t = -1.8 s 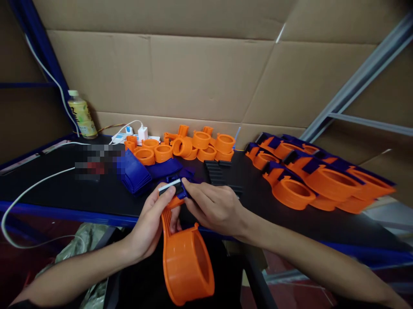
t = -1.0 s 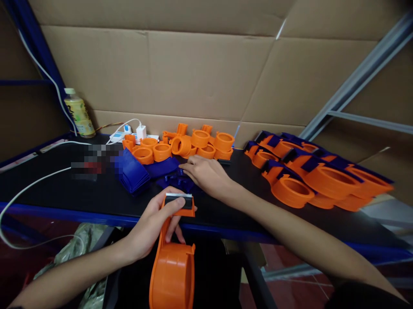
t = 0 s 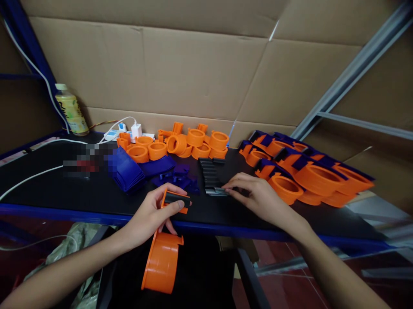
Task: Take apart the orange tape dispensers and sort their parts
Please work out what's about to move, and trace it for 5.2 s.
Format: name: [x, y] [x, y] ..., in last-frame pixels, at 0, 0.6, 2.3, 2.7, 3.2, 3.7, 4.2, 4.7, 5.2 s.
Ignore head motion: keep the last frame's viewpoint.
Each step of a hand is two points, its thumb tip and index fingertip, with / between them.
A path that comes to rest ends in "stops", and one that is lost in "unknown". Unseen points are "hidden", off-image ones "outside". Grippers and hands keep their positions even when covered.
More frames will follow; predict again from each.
orange tape dispenser body: [163, 251] [163, 252] [187, 244] [246, 146] [233, 151] stops
orange tape dispenser body: [266, 144] [266, 144] [266, 144] [268, 144] [269, 145] [251, 157] [206, 189] [179, 229] [181, 235]
small blue plastic clip: hidden hidden hidden hidden hidden hidden [181, 156] [167, 184] [173, 186]
black plastic insert: [177, 201] [179, 202] [226, 185] [226, 185] [226, 185] [226, 185] hidden hidden hidden
flat blue plastic cover: hidden hidden hidden hidden hidden hidden [209, 164] [186, 195] [187, 197]
left hand: [185, 200]/[184, 196] [186, 201]/[186, 195] [170, 184]/[180, 177] [176, 189]/[182, 177] [178, 193]/[187, 189] [180, 195]/[190, 194] [171, 195]/[182, 177] [169, 188]/[175, 181] [176, 191]/[181, 183]
right hand: [228, 190]/[223, 191] [230, 188]/[213, 188] [203, 294]/[186, 220] [242, 147]/[243, 136] [255, 137]/[259, 134] unknown

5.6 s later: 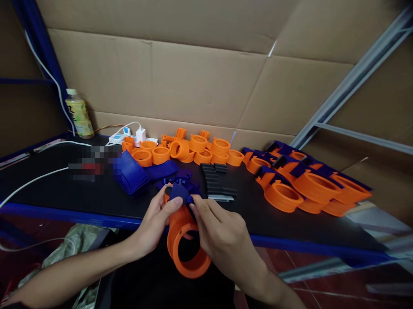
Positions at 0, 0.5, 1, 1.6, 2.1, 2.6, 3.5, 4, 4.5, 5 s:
orange tape dispenser body: [187, 241] [184, 236] [187, 233] [171, 247] [173, 240] [182, 237] [181, 257] [181, 255] [178, 253] [178, 254]
small blue plastic clip: [179, 193] [181, 190] [172, 191] [175, 202] [175, 198] [179, 188] [183, 175] hidden hidden hidden
serrated metal blade: hidden hidden hidden hidden hidden [169, 181] [179, 194] [181, 195] [219, 195] [218, 197]
black plastic insert: hidden hidden hidden hidden hidden [171, 186] [179, 201] stops
flat blue plastic cover: [192, 204] [191, 204] [197, 200] [164, 164] [161, 170] stops
left hand: [181, 196]/[183, 191] [184, 196]/[185, 191] [174, 193]/[181, 185] [173, 202]/[185, 190] [169, 190]/[183, 183] [172, 187]/[175, 192] [183, 202]/[186, 198] [188, 204]/[189, 199] [185, 200]/[189, 197] [186, 201]/[189, 197]
right hand: [199, 212]/[190, 198] [192, 205]/[190, 195] [200, 203]/[192, 187] [166, 155]/[161, 155] [160, 147]/[156, 148] [183, 199]/[178, 177] [188, 174]/[184, 171] [194, 195]/[192, 197] [225, 192]/[221, 195] [226, 197]/[221, 200]

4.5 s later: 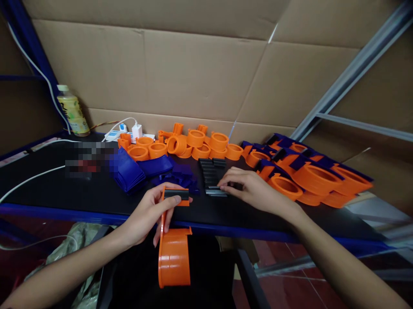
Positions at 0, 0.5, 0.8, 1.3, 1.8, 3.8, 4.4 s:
orange tape dispenser body: [174, 249] [174, 249] [175, 249] [176, 247] [175, 245] [236, 141] [236, 141]
orange tape dispenser body: [296, 148] [296, 148] [296, 148] [296, 148] [296, 148] hidden [308, 148]
black plastic insert: [177, 195] [177, 196] [178, 196] [197, 193] [230, 164] hidden hidden
right hand: [223, 187]/[219, 189] [224, 191]/[219, 194] [225, 189]/[214, 189] [208, 195]/[200, 186] [228, 166]/[224, 163] [281, 123]/[282, 125] [291, 129]/[296, 129]

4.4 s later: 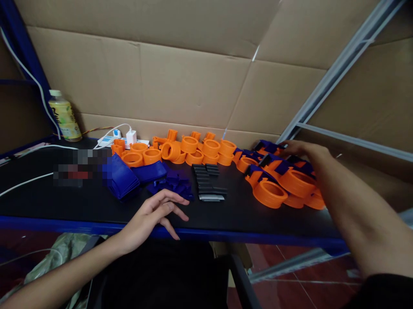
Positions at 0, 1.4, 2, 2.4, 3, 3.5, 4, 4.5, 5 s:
orange tape dispenser body: [290, 154] [180, 237] [180, 247] [171, 258] [174, 250] [169, 258] [166, 233] [187, 277] [177, 251]
small blue plastic clip: hidden [168, 194] [172, 200] [166, 209] [169, 206] [170, 211] [162, 192] [178, 207] [206, 163]
serrated metal blade: hidden hidden hidden hidden hidden hidden hidden [162, 205] [149, 192]
black plastic insert: hidden hidden hidden hidden hidden hidden hidden [167, 211] [158, 196]
flat blue plastic cover: hidden [182, 204] [187, 212] [195, 210] [183, 164] [150, 169] stops
left hand: [174, 201]/[184, 201] [172, 199]/[174, 199] [174, 204]/[176, 206] [170, 206]/[175, 208] [170, 208]/[182, 197] [173, 213]/[185, 200] [153, 183]/[170, 180] [171, 204]/[175, 210] [163, 195]/[165, 199]
right hand: [276, 137]/[280, 136] [188, 209]/[176, 193] [188, 216]/[178, 196] [192, 207]/[182, 193] [188, 156]/[180, 155] [149, 160]/[142, 158] [166, 203]/[165, 179] [183, 217]/[179, 198] [202, 173]/[197, 168]

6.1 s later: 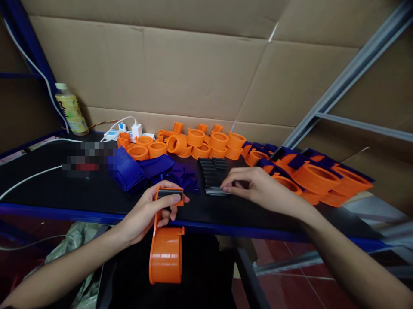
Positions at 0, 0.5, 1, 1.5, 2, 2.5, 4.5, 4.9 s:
orange tape dispenser body: [166, 245] [167, 245] [172, 247] [172, 244] [185, 236] [263, 169] [247, 170] [247, 170]
orange tape dispenser body: [313, 176] [313, 176] [313, 176] [313, 176] [313, 176] [313, 176] [315, 172] [273, 172]
black plastic insert: [170, 195] [172, 196] [176, 198] [226, 172] hidden hidden hidden hidden
flat blue plastic cover: hidden hidden hidden hidden hidden hidden [316, 158] [265, 149]
left hand: [183, 196]/[181, 191] [185, 196]/[182, 194] [187, 201]/[185, 197] [183, 193]/[184, 193] [173, 187]/[180, 184] [175, 191]/[182, 177] [182, 196]/[190, 194] [179, 199]/[191, 185]
right hand: [224, 187]/[224, 190] [225, 191]/[222, 192] [188, 209]/[179, 194] [233, 171]/[228, 168] [213, 248]/[201, 199] [254, 175]/[254, 154] [306, 166]/[323, 159] [271, 184]/[282, 156]

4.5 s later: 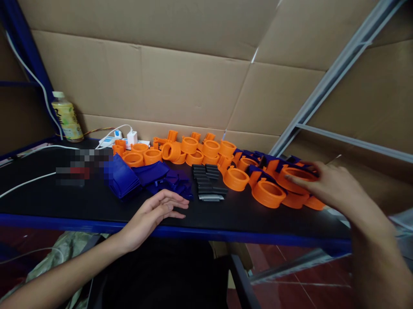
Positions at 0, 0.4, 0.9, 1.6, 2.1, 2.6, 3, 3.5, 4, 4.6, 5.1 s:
orange tape dispenser body: [294, 178] [252, 178] [185, 249] [176, 277] [166, 265] [178, 232] [173, 255] [178, 257] [172, 266] [175, 265] [179, 268]
small blue plastic clip: hidden [220, 151] [164, 202] [170, 230] [166, 205] [164, 183] [170, 194] [180, 174] hidden hidden hidden
serrated metal blade: hidden hidden hidden hidden hidden [148, 182] [156, 191] [167, 197] [175, 210] [210, 197] hidden
black plastic insert: hidden hidden hidden hidden hidden [151, 187] [161, 195] [170, 202] [178, 217] [178, 213] [183, 216]
flat blue plastic cover: [296, 165] [248, 157] [192, 218] [205, 226] [159, 167] [151, 171] stops
left hand: [174, 202]/[183, 200] [171, 204]/[183, 191] [167, 204]/[175, 198] [172, 223]/[181, 211] [159, 196]/[180, 203] [158, 191]/[171, 196] [160, 194]/[165, 206] [172, 203]/[170, 210] [185, 219]/[181, 220] [181, 213]/[178, 218] [187, 219]/[182, 221]
right hand: [287, 172]/[302, 166] [255, 189]/[263, 163] [183, 225]/[180, 201] [200, 208]/[192, 203] [164, 159]/[151, 161] [169, 169]/[159, 163] [176, 209]/[170, 195] [183, 172]/[180, 169] [187, 204]/[181, 204] [221, 194]/[219, 198] [198, 226]/[188, 209]

